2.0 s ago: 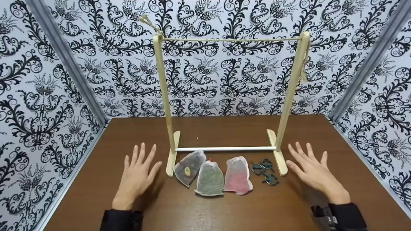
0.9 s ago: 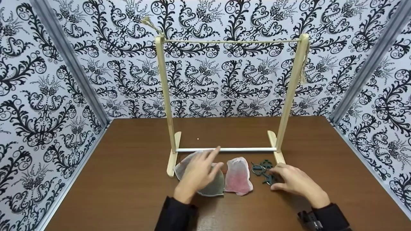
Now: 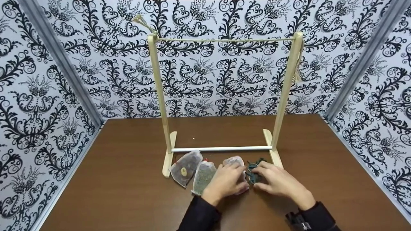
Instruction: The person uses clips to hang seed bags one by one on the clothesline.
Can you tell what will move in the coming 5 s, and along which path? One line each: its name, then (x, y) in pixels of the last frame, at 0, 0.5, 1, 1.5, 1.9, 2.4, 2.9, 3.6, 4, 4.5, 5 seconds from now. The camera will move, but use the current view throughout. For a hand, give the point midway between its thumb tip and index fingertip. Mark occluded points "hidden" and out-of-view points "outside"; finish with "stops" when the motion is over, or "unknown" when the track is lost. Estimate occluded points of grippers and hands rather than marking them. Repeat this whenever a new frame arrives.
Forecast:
mesh bag of red seeds: (235, 167) (235, 167) (235, 167) (235, 167) (235, 177) (235, 183) (235, 182) (237, 175) (237, 169) (242, 157) (251, 140)
dark green clip: (252, 178) (248, 178) (244, 171) (222, 162) (215, 164) (213, 168) (213, 167) (216, 153) (218, 152) (217, 153) (217, 146)
left hand: (248, 178) (244, 182) (240, 172) (220, 165) (213, 168) (212, 175) (211, 173) (213, 157) (214, 157) (212, 156) (214, 149)
right hand: (255, 180) (250, 181) (249, 172) (244, 161) (240, 165) (240, 166) (239, 165) (243, 158) (245, 153) (250, 147) (261, 131)

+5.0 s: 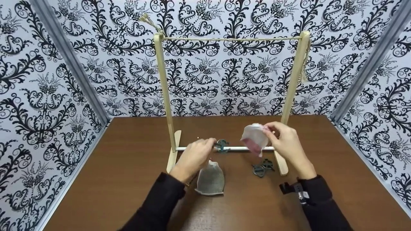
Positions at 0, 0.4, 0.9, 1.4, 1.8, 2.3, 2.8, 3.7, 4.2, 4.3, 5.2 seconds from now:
mesh bag of red seeds: (254, 139) (260, 120) (266, 94) (265, 68) (265, 63) (266, 63) (268, 63) (275, 64) (274, 64) (275, 65) (276, 69)
dark green clip: (221, 146) (230, 119) (242, 85) (250, 56) (258, 42) (266, 34) (267, 39) (278, 45) (276, 49) (276, 51) (279, 53)
left hand: (218, 148) (226, 122) (234, 87) (243, 59) (251, 43) (258, 31) (258, 32) (272, 35) (268, 40) (270, 41) (274, 45)
right hand: (265, 131) (275, 110) (282, 84) (284, 58) (285, 51) (286, 48) (287, 45) (292, 45) stops

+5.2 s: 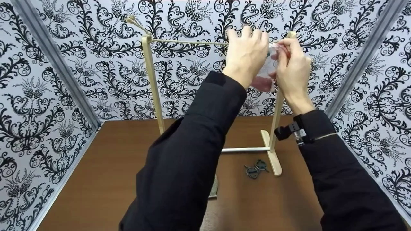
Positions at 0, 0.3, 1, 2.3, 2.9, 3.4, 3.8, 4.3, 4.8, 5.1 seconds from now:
dark green clip: (252, 172) (252, 172) (252, 172) (252, 172) (252, 172) (250, 172) (249, 173) (244, 173) (229, 170) (225, 172)
left hand: (263, 46) (265, 48) (268, 57) (233, 103) (240, 158) (250, 175) (251, 176) (245, 176) (232, 173) (228, 174)
right hand: (281, 48) (280, 50) (272, 61) (266, 108) (252, 158) (255, 169) (253, 171) (248, 171) (236, 168) (233, 171)

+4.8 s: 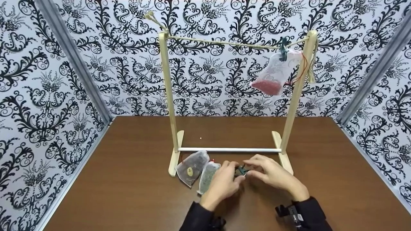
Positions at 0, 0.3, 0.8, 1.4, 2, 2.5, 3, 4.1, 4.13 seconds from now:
mesh bag of green seeds: (207, 176) (207, 176) (207, 176) (207, 176) (207, 176) (211, 180) (211, 179) (209, 169) (210, 168)
dark green clip: (241, 171) (237, 172) (235, 173) (234, 175) (235, 171) (236, 169) stops
left hand: (242, 173) (238, 174) (236, 175) (235, 176) (226, 171) (205, 176) (206, 178) (208, 163) (208, 162)
right hand: (246, 169) (243, 171) (241, 174) (240, 178) (242, 174) (242, 172) (244, 172) stops

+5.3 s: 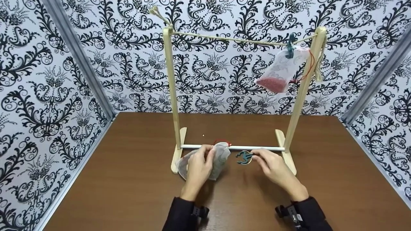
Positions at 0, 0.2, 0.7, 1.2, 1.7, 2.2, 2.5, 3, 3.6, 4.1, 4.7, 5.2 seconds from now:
mesh bag of green seeds: (219, 160) (220, 160) (225, 158) (227, 143) (234, 124) (239, 108) (239, 99) (238, 82) (241, 76) (240, 73) (242, 70) (246, 72)
dark green clip: (245, 157) (246, 156) (250, 148) (255, 129) (258, 104) (269, 78) (265, 68) (264, 47) (260, 41) (257, 46) (253, 51) (253, 48)
left hand: (216, 151) (217, 151) (223, 149) (226, 135) (233, 114) (239, 97) (238, 88) (235, 70) (238, 63) (239, 59) (242, 56) (245, 56)
right hand: (253, 159) (254, 157) (260, 150) (265, 131) (271, 104) (280, 78) (280, 68) (277, 45) (272, 39) (270, 41) (265, 50) (264, 48)

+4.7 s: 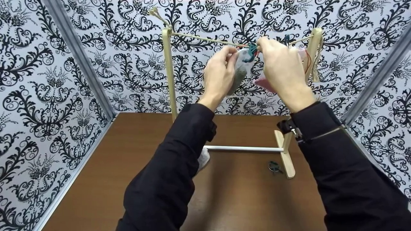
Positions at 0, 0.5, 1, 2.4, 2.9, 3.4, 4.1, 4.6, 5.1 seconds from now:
mesh bag of green seeds: (240, 71) (244, 72) (245, 76) (243, 82) stops
left hand: (240, 57) (243, 56) (245, 59) (238, 81) (231, 97) (238, 117) (261, 151) (266, 160) (264, 165)
right hand: (262, 51) (261, 49) (258, 52) (252, 87) (254, 106) (270, 129) (276, 163) (275, 174) (274, 173)

